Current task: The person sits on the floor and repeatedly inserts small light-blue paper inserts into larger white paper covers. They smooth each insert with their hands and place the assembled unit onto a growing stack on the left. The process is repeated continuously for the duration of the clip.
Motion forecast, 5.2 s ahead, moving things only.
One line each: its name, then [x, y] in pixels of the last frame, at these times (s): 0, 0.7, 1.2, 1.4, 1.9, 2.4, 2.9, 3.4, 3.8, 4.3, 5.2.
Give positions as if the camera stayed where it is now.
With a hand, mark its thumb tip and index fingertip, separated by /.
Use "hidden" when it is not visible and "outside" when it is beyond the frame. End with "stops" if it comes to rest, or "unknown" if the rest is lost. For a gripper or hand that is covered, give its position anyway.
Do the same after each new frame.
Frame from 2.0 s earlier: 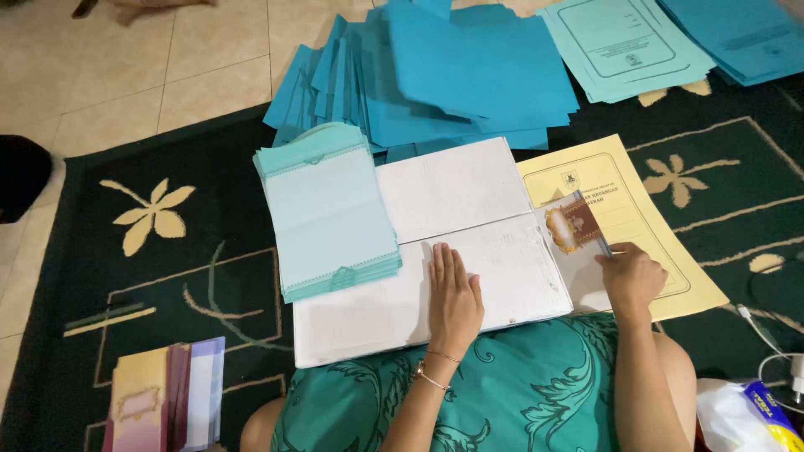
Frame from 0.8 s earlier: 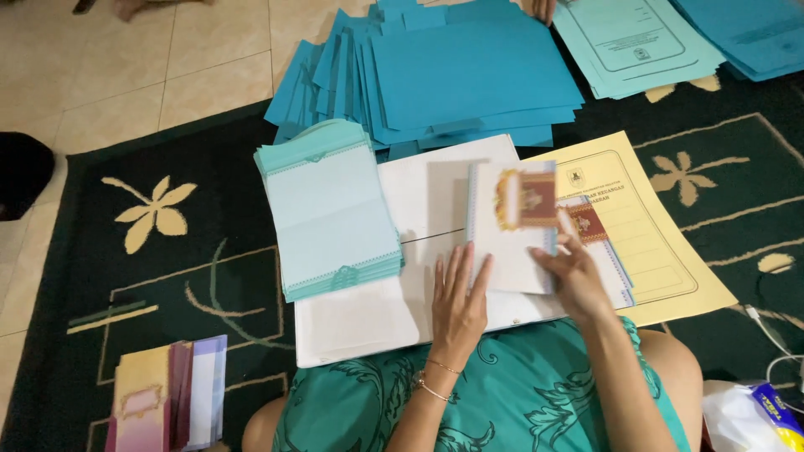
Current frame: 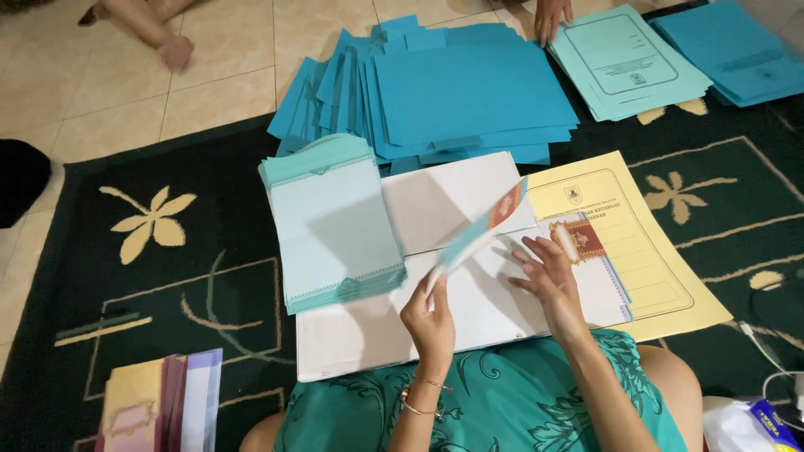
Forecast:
folding invitation card with light-blue inside: [480, 234] [480, 247] [479, 248] [479, 248] [474, 241] [480, 242] [476, 241] [473, 243] [475, 240] [476, 238] [485, 255]
left hand: [440, 279]/[441, 263] [447, 286]/[410, 257] [477, 293]/[453, 266] [476, 294]/[454, 268] [467, 285]/[452, 261] [462, 241]/[453, 216] [449, 237]/[436, 224] [445, 237]/[440, 230] [449, 235]/[440, 225] [452, 231]/[450, 228] [462, 328]/[469, 320]
right hand: [527, 268]/[537, 239] [528, 265]/[549, 235] [519, 268]/[509, 263] [484, 282]/[482, 258] [449, 244]/[460, 212] [469, 239]/[471, 213] [494, 231]/[504, 213] [495, 235]/[506, 219] [495, 227]/[514, 213] [511, 230]/[511, 225] [530, 313]/[517, 279]

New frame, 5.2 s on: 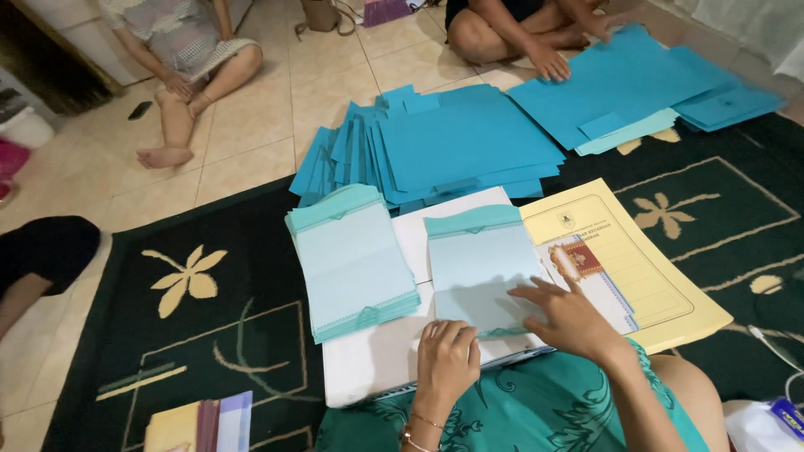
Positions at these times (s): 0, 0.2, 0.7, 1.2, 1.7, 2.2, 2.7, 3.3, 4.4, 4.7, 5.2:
folding invitation card with light-blue inside: [485, 274] [483, 273] [485, 291] [488, 293] [489, 288] [489, 289] [488, 285] [486, 285] [503, 295] [509, 291] [376, 260]
left hand: [471, 341]/[476, 333] [466, 343]/[470, 334] [490, 361]/[475, 338] [463, 262]/[451, 239] [463, 247]/[449, 227] [464, 248]/[447, 228] [465, 249]/[448, 230] [478, 293]/[448, 270] [486, 342]/[441, 318] [481, 340]/[441, 315] [357, 331]/[319, 315]
right hand: [533, 324]/[518, 295] [495, 296]/[491, 266] [469, 270]/[478, 236] [467, 268]/[477, 240] [477, 276]/[483, 252] [469, 236]/[483, 212] [483, 306]/[498, 277] [485, 304]/[498, 270] [521, 271]/[558, 259] [548, 271]/[554, 261] [420, 244]/[432, 214]

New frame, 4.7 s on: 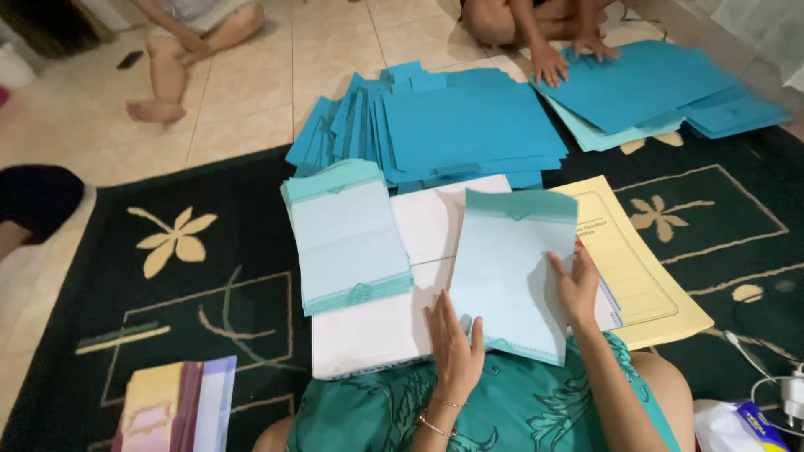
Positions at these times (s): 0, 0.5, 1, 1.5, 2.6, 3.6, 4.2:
folding invitation card with light-blue inside: [513, 274] [383, 232] [345, 237] [358, 226] stops
folding invitation card with light-blue inside: [603, 299] [603, 299] [603, 299] [603, 299] [617, 219] [494, 235] [484, 243]
left hand: [481, 318]/[444, 292] [361, 300]/[324, 280] [339, 294]/[313, 279] [427, 287]/[424, 254] [490, 287]/[465, 262] [455, 248]/[436, 230] [483, 270]/[473, 250]
right hand: [552, 258]/[559, 249] [428, 221]/[443, 192] [371, 236]/[391, 213] [510, 266]/[512, 240] [640, 249]/[655, 248] [532, 264]/[552, 244] [493, 268]/[485, 245]

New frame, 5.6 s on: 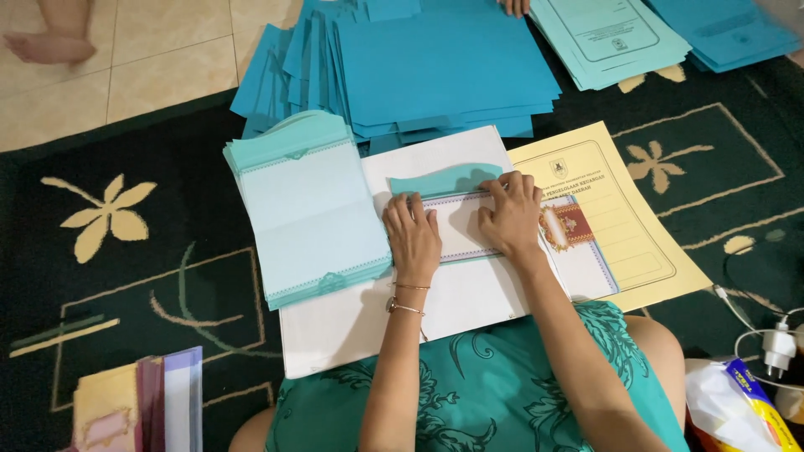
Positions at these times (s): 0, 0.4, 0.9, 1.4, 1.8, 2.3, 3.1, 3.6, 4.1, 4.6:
folding invitation card with light-blue inside: [452, 215] [454, 214] [471, 255] [465, 253] [460, 252] [463, 250] [460, 250] [458, 250] [461, 252] [461, 256]
left hand: [433, 210]/[418, 195] [461, 235]/[434, 226] [462, 289]/[444, 262] [460, 281]/[440, 249] [458, 278]/[440, 248] [460, 279]/[440, 248] [445, 192]/[420, 171] [456, 231]/[429, 208] [464, 291]/[433, 262] [462, 299]/[436, 270]
right hand: [487, 212]/[484, 189] [516, 219]/[511, 218] [508, 321]/[500, 297] [458, 261]/[466, 224] [435, 190]/[457, 160] [462, 246]/[478, 211] [464, 251]/[476, 218] [464, 242]/[479, 211] [446, 182]/[468, 151] [454, 238]/[471, 201]

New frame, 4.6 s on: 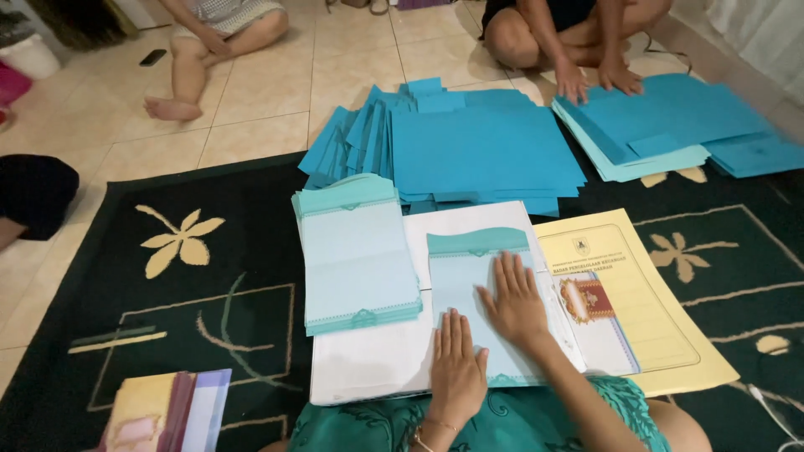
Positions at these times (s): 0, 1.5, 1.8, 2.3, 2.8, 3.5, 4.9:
folding invitation card with light-blue inside: [486, 308] [489, 306] [486, 295] [492, 307] [492, 304] [487, 298] [341, 248]
left hand: [485, 349]/[462, 318] [484, 320]/[464, 293] [476, 301]/[456, 275] [473, 252]/[451, 228] [483, 268]/[461, 243] [490, 327]/[441, 301] [339, 268]/[306, 253]
right hand: [481, 290]/[499, 257] [479, 244]/[495, 223] [482, 267]/[495, 241] [497, 330]/[512, 293] [498, 326]/[513, 290] [505, 327]/[543, 298] [377, 253]/[384, 230]

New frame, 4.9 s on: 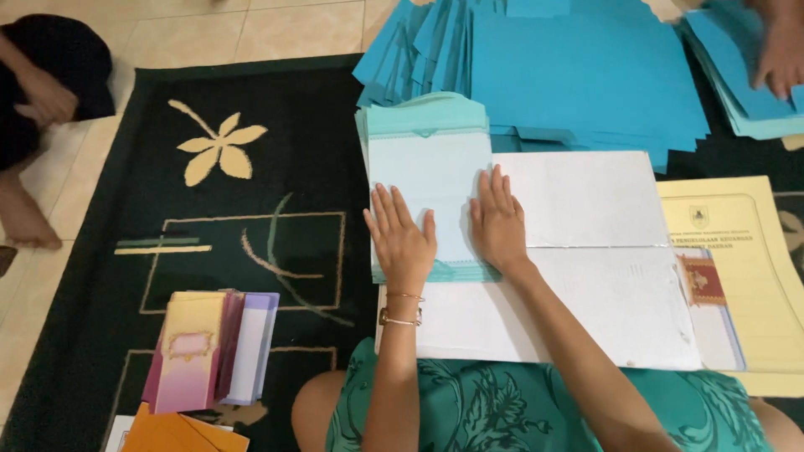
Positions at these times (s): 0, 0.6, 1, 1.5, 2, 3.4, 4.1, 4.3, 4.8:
folding invitation card with light-blue inside: [431, 187] [456, 182] stops
folding invitation card with light-blue inside: [710, 308] [710, 308] [672, 287] [689, 279] [660, 250] [630, 246] [601, 233] [592, 248] [597, 261]
left hand: [432, 211]/[395, 188] [541, 265]/[518, 224] [624, 297]/[602, 257] [627, 297]/[603, 257] [618, 292]/[608, 258] [538, 217]/[504, 196] [594, 264]/[550, 226] [584, 279]/[552, 233] [579, 281]/[564, 243]
right hand: [474, 199]/[482, 172] [613, 273]/[627, 243] [678, 298]/[705, 303] [724, 293]/[729, 292] [644, 295]/[648, 256] [710, 296]/[749, 257] [638, 302]/[706, 289] [687, 278]/[766, 255] [577, 235]/[591, 203]

